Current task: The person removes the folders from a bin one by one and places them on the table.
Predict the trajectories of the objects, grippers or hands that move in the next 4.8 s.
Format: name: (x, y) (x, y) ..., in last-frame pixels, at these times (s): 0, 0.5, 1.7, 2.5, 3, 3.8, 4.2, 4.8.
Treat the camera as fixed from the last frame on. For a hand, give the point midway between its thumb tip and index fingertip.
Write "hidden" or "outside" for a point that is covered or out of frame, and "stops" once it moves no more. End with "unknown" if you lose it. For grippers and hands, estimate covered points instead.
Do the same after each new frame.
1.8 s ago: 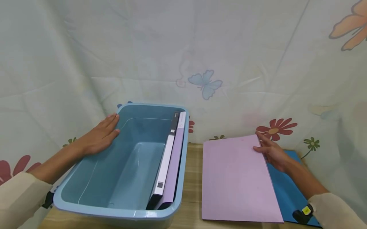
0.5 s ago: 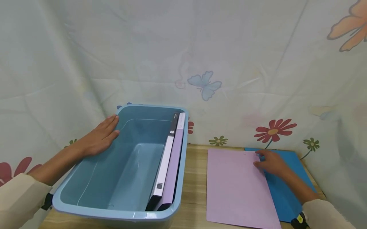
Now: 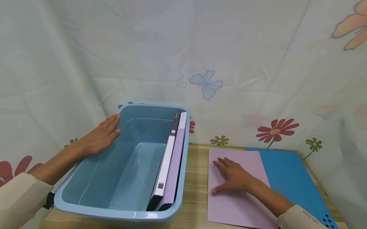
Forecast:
thin pink folder: (241, 185) (247, 184) (271, 182) stops
right hand: (209, 174) (214, 180) (235, 178) (231, 170) (227, 159) (217, 146) (211, 139) (204, 126)

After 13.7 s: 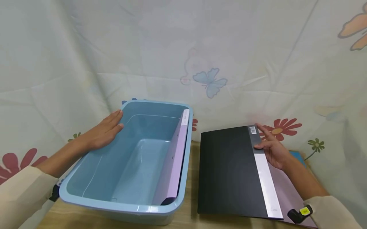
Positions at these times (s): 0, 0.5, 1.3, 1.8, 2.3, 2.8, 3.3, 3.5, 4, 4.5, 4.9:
black folder with white stripe: (236, 170) (236, 178) (235, 182) (234, 182) (235, 182) (248, 182) (259, 181) stops
right hand: (251, 132) (251, 142) (247, 154) (215, 166) (204, 176) (217, 175) (225, 174) unknown

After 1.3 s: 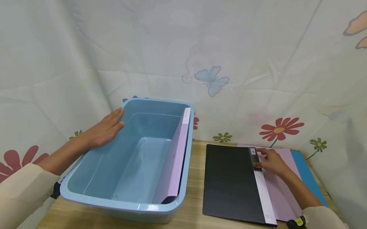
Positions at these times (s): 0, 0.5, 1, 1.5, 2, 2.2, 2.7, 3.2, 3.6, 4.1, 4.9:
black folder with white stripe: (236, 181) (235, 181) (236, 181) (249, 182) (260, 180) stops
right hand: (248, 154) (216, 165) (205, 174) (218, 174) (226, 173) unknown

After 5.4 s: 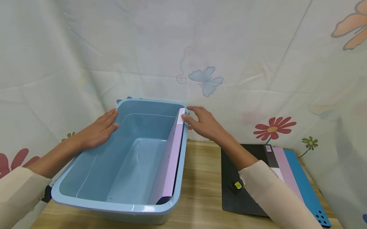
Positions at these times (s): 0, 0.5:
right hand: (182, 112) (174, 114)

